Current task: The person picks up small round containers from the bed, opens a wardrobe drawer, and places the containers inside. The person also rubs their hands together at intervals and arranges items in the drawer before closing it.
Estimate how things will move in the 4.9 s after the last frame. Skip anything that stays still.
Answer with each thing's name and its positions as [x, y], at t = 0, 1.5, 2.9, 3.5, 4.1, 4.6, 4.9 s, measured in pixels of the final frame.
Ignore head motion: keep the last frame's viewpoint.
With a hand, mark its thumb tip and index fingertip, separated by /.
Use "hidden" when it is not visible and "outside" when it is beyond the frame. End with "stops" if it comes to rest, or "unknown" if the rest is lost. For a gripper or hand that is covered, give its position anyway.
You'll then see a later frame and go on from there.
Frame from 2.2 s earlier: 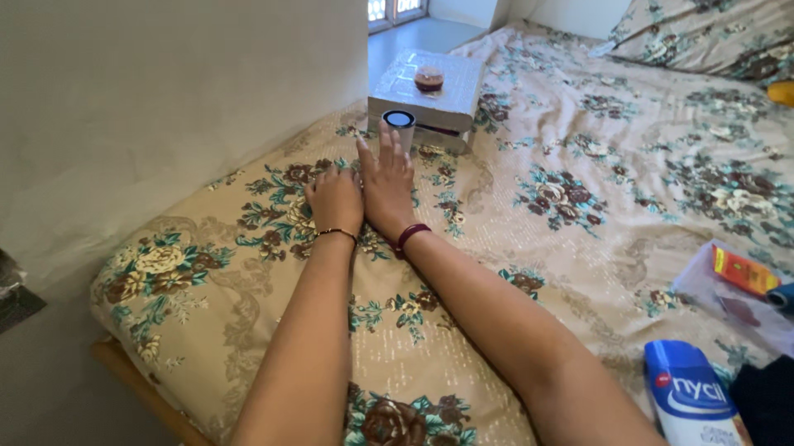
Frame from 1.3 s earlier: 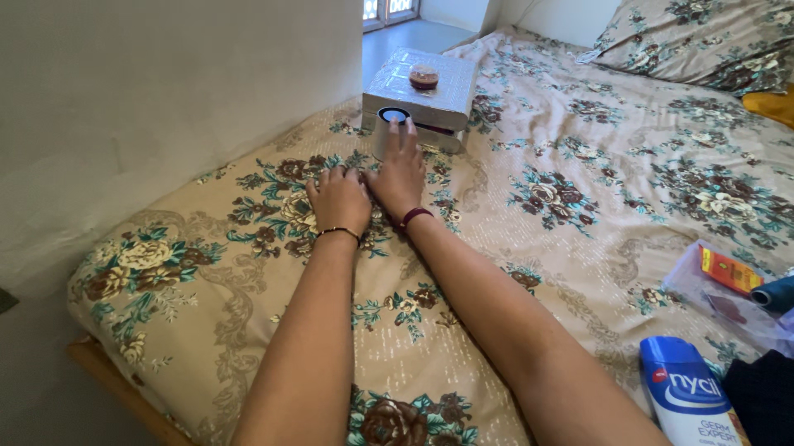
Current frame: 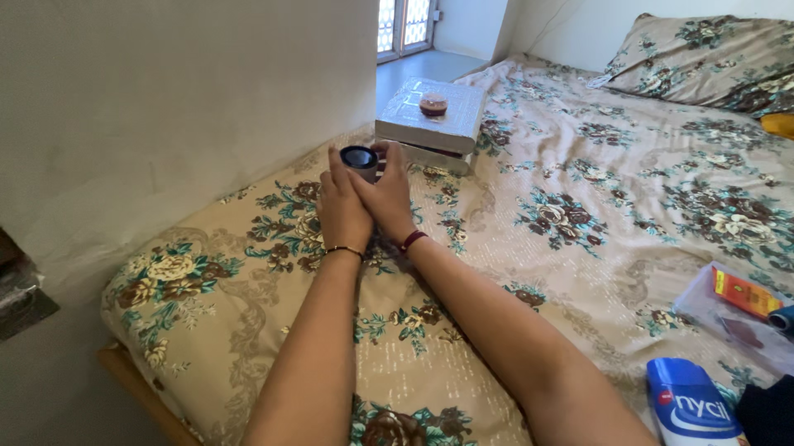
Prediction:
small white jar with black lid: [360, 166] outside hidden hidden hidden hidden hidden
left hand: [358, 183]/[331, 148] outside unknown
right hand: [348, 170]/[374, 148] outside unknown

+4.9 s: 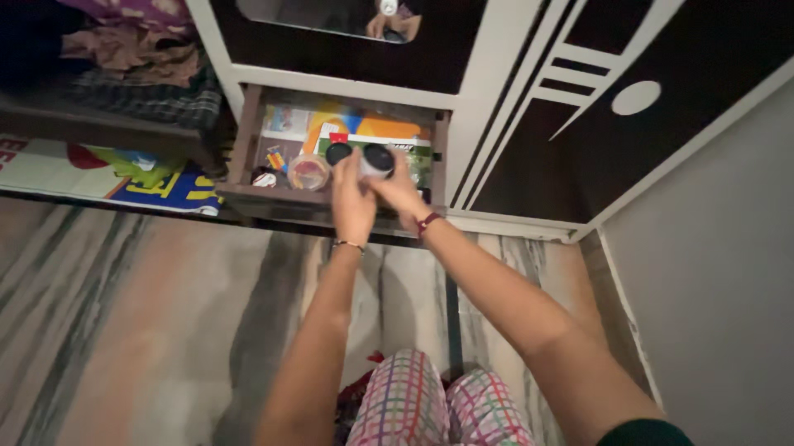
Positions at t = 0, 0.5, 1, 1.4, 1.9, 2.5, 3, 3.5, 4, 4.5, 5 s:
small white jar with black lid: [376, 164] [382, 158] [316, 125] [290, 125] [286, 146] [286, 146] [286, 146] [286, 146] hidden hidden hidden
left hand: [367, 189]/[356, 149] [365, 194]/[356, 154] [339, 174]/[309, 147] [330, 171]/[302, 151] [335, 169]/[311, 155] [340, 173]/[333, 156] [378, 197]/[367, 168] [517, 231]/[517, 189] outside unknown
right hand: [364, 178]/[384, 145] [370, 169]/[391, 140] [319, 144]/[321, 107] [304, 143]/[285, 109] [298, 146]/[289, 137] [345, 182]/[334, 163] [375, 208]/[368, 172] [511, 237]/[523, 193] outside unknown

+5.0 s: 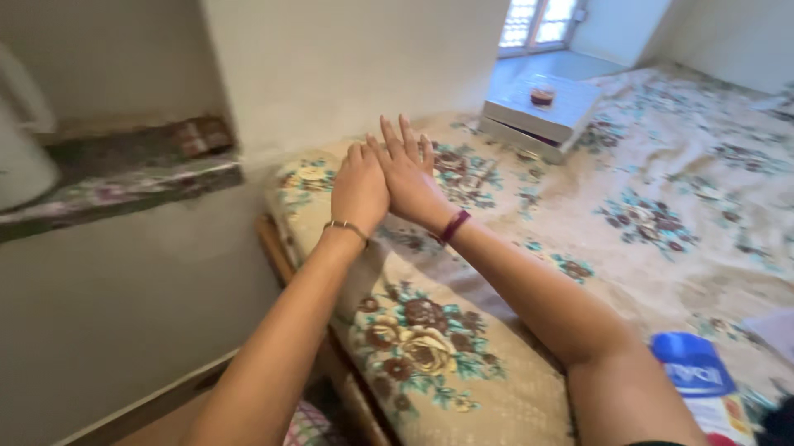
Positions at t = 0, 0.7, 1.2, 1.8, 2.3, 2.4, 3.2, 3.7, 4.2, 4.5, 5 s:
small round maroon container with gold lid: [542, 97] [542, 97] [542, 97] [542, 97] [542, 97] [542, 97] [542, 97] hidden hidden hidden [469, 141]
left hand: [374, 168]/[367, 145] [441, 160]/[437, 153] [436, 162]/[436, 154] [475, 134]/[475, 130] [488, 129]/[488, 121] [489, 133]/[484, 120] [485, 148]/[482, 130] [485, 149]/[483, 134] [483, 147]/[481, 135] [480, 147]/[477, 131] [460, 119]/[454, 121]
right hand: [375, 178]/[368, 132] [436, 169]/[441, 138] [436, 173]/[441, 147] [485, 138]/[483, 112] [490, 126]/[499, 93] [488, 121]/[500, 87] [498, 81]/[521, 60] [506, 88]/[520, 75] [507, 90]/[527, 73] [496, 93]/[513, 84] [463, 129]/[478, 116]

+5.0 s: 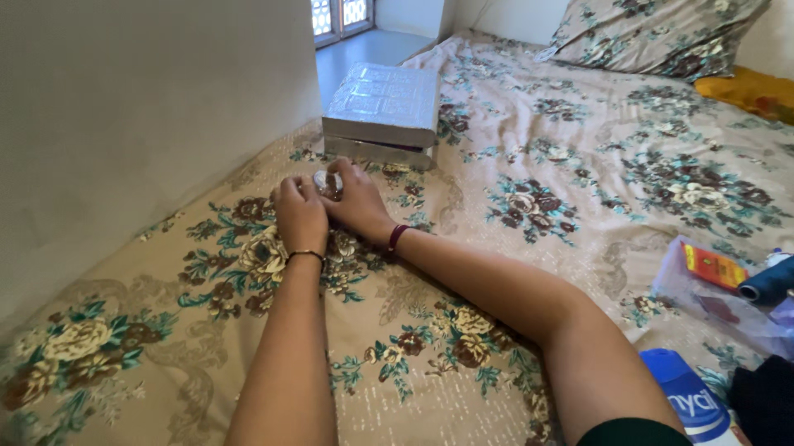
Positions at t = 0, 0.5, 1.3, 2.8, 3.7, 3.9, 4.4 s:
small round maroon container with gold lid: [328, 185] [311, 193] [281, 219] [123, 297] [122, 311] [109, 330] outside
left hand: [306, 177]/[299, 179] [300, 190]/[280, 190] [282, 219]/[251, 210] [112, 313]/[63, 301] [118, 338]/[66, 321] [104, 362]/[44, 345] outside
right hand: [316, 193]/[331, 168] [301, 207]/[312, 175] [278, 244]/[273, 203] [112, 330]/[110, 280] [110, 367]/[113, 298] [90, 397]/[79, 326] outside

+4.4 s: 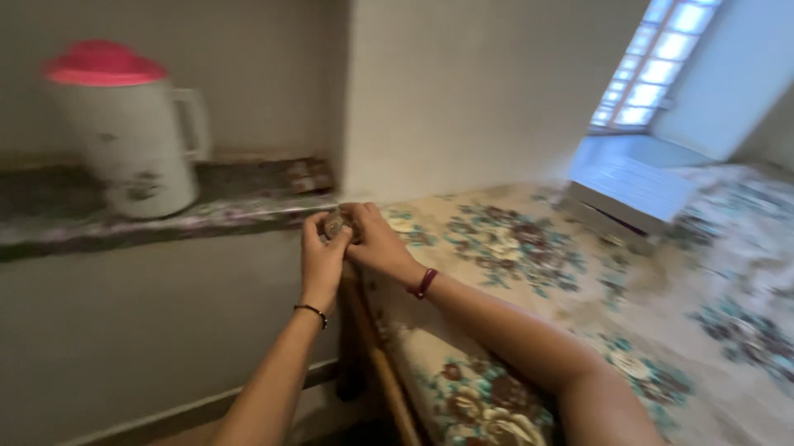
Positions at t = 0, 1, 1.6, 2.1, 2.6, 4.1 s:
small round maroon container with gold lid: [337, 227] outside hidden hidden hidden hidden
left hand: [346, 228]/[331, 214] outside unknown
right hand: [344, 246]/[343, 205] outside unknown

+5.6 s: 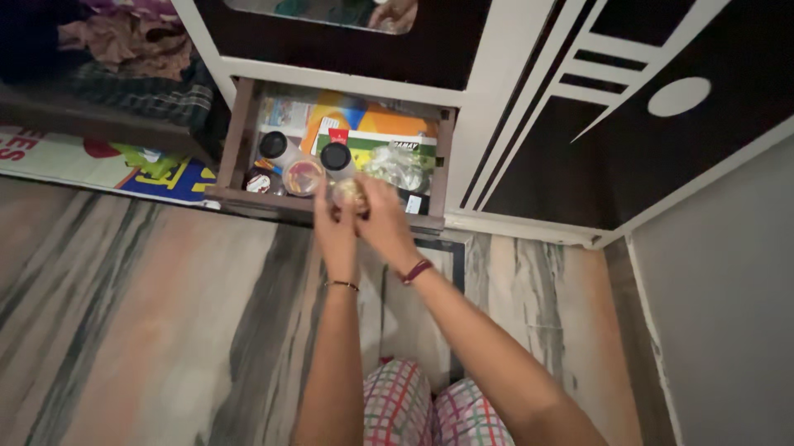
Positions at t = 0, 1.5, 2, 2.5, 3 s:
small round maroon container with gold lid: [350, 197] [360, 193] [368, 206] [377, 221] hidden
left hand: [346, 198]/[327, 180] [353, 198]/[349, 192] [379, 203]/[373, 188] [524, 230]/[524, 211] outside
right hand: [351, 211]/[357, 174] [375, 188]/[369, 183] [381, 211]/[382, 192] [523, 252]/[536, 217] outside

